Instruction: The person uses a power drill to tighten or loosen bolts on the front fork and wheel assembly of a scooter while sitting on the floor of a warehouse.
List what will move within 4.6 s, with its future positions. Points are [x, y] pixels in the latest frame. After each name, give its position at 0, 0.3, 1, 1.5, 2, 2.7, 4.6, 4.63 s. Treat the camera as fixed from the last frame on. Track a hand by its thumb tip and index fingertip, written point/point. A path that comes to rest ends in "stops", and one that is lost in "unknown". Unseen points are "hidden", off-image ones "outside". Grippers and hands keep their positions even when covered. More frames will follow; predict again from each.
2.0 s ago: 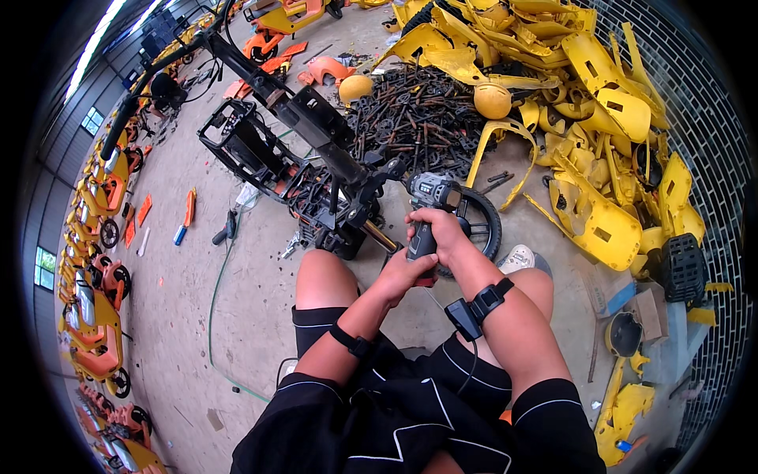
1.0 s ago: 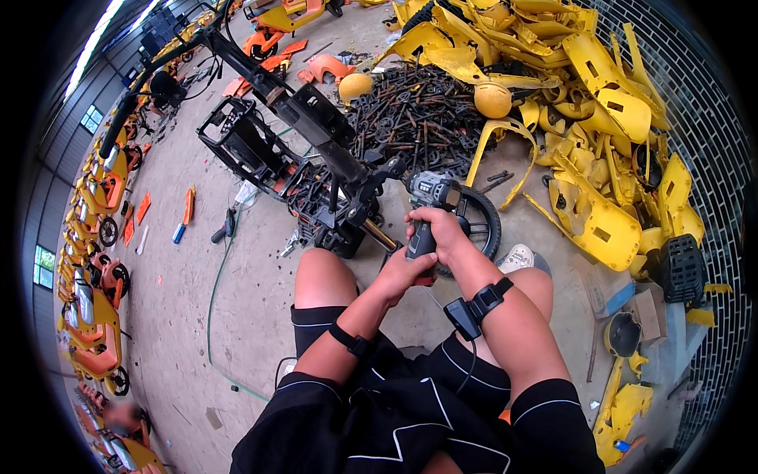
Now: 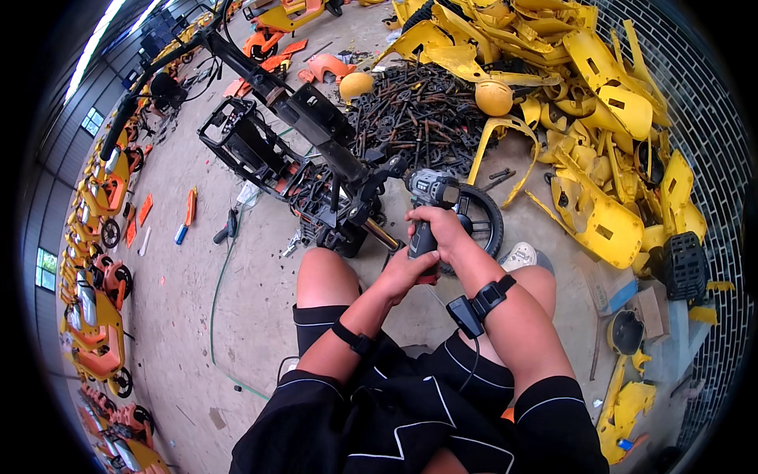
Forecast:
grey and black cordless impact drill: [429, 211] [427, 210] [427, 215] [428, 212] [430, 212] [434, 211] [449, 180] [453, 172]
left hand: [436, 254]/[436, 254] [435, 254]/[436, 254] [437, 253]/[437, 259] [438, 263]/[419, 243] [446, 261]/[429, 241] [447, 258]/[434, 253] [450, 269]/[445, 268] [442, 269]/[437, 269]
right hand: [413, 212]/[408, 216] [412, 212]/[408, 216] [415, 215]/[405, 215] [415, 215]/[405, 215] [416, 212]/[408, 213] [417, 216]/[412, 217] [438, 179]/[433, 173] [442, 172]/[438, 167]

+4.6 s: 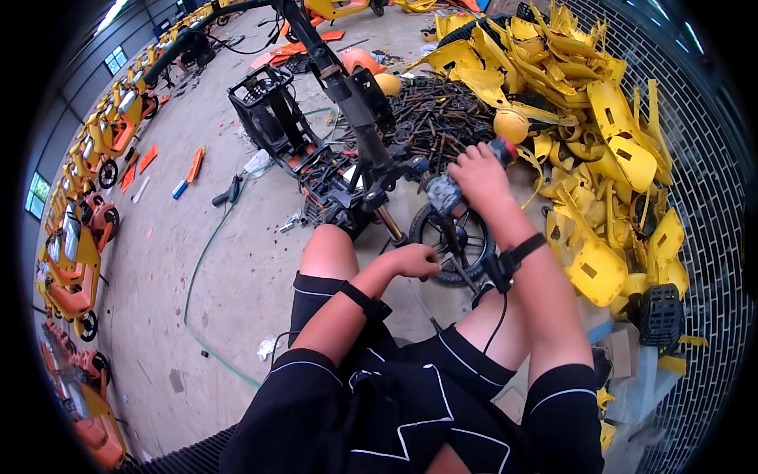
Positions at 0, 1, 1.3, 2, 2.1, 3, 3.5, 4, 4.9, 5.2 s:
grey and black cordless impact drill: [467, 179] [464, 165] [463, 164] [453, 157] [451, 159] [489, 173] [476, 197] [473, 198] [457, 213] [459, 216]
left hand: [438, 267]/[432, 267] [403, 228]/[394, 222] [404, 228]/[393, 225] [403, 228]/[391, 225] [402, 228]/[390, 225] [404, 229]/[393, 224] [403, 231]/[392, 226] [399, 230]/[386, 224] [386, 227]/[377, 219] [388, 226]/[379, 220]
right hand: [458, 177]/[454, 173] [466, 164]/[454, 161] [470, 165]/[453, 160] [454, 161]/[450, 161] [456, 162]/[448, 161] [474, 184]/[480, 166] [469, 189]/[463, 185] [464, 195]/[459, 188] [443, 225]/[437, 212] [446, 229]/[440, 216]

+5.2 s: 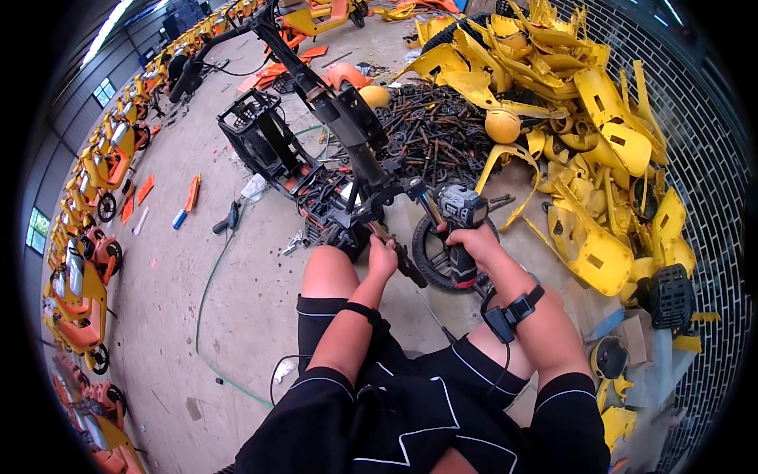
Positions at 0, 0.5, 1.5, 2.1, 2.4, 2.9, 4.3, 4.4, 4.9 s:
grey and black cordless impact drill: [462, 225] [452, 227] [446, 209] [445, 208] [446, 213] [441, 211] [449, 206] [445, 215] [438, 223]
left hand: [391, 240]/[381, 235] [396, 243]/[385, 240] [398, 243]/[385, 240] [398, 243]/[385, 240] [400, 245]/[387, 241] [414, 245]/[408, 258] [450, 221]/[465, 226] [448, 233]/[465, 228] [445, 264]/[452, 242]
right hand: [449, 239]/[442, 227] [440, 241]/[434, 229] [449, 222]/[449, 206] [442, 224]/[441, 195] [434, 228]/[432, 218] [431, 208]/[420, 207] [436, 216]/[434, 214] [433, 227]/[430, 218] [431, 232]/[430, 209]

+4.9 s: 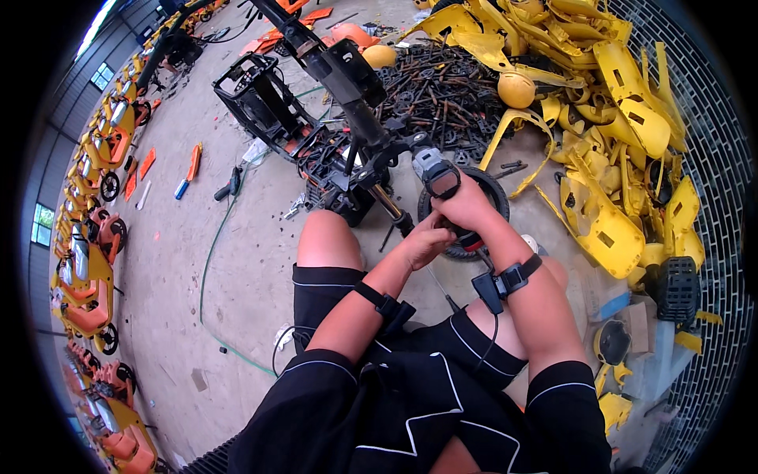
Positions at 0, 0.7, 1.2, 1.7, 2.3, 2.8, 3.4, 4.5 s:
grey and black cordless impact drill: [445, 190] [472, 188] [478, 199] [464, 203] [460, 201] [469, 199] [462, 194] [467, 202]
left hand: [451, 234]/[460, 211] [419, 218]/[423, 207] [403, 214]/[395, 201] [397, 206]/[386, 195] [401, 215]/[391, 198] [417, 220]/[405, 195] [416, 226]/[411, 194] [413, 201]/[408, 205]
right hand: [437, 199]/[437, 174] [457, 198]/[452, 181] [460, 196]/[459, 196] [448, 200]/[449, 200] [444, 198]/[444, 198] [453, 197]/[454, 197] [446, 191]/[445, 193] [451, 200]/[452, 201]

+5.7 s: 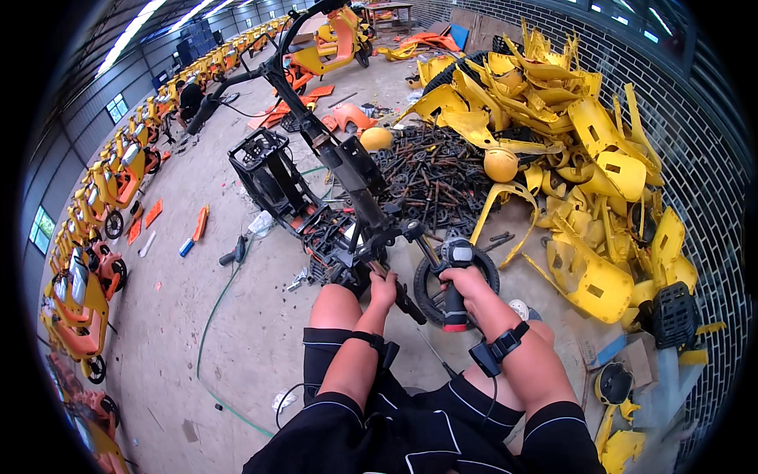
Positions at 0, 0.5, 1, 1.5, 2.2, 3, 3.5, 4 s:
left hand: [392, 271]/[382, 273] [393, 272]/[386, 273] [415, 287]/[405, 274] [418, 289]/[412, 270] [423, 264]/[421, 267] stops
right hand: [441, 276]/[442, 275] [440, 270]/[441, 271] [448, 259]/[448, 259] [453, 258]/[453, 260] [452, 265]/[452, 267] [453, 259]/[443, 261] stops

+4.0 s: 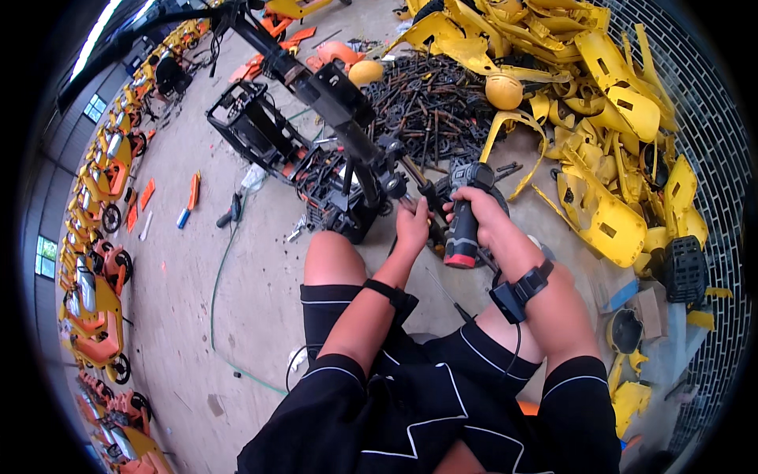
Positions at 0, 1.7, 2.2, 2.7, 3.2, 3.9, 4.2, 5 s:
grey and black cordless impact drill: [467, 206] [520, 195] [505, 191] [505, 195] [501, 196] [511, 198] stops
left hand: [424, 198]/[422, 205] [432, 207]/[427, 207] [417, 215]/[403, 209] [387, 219]/[381, 215] [384, 219]/[379, 215] [397, 216]/[385, 212] [396, 211]/[388, 208] [426, 217]/[419, 211]
right hand: [456, 193]/[452, 198] [515, 179]/[508, 183] [503, 175]/[497, 178] [503, 180]/[498, 183] [496, 181]/[492, 183] [506, 185]/[503, 188] stops

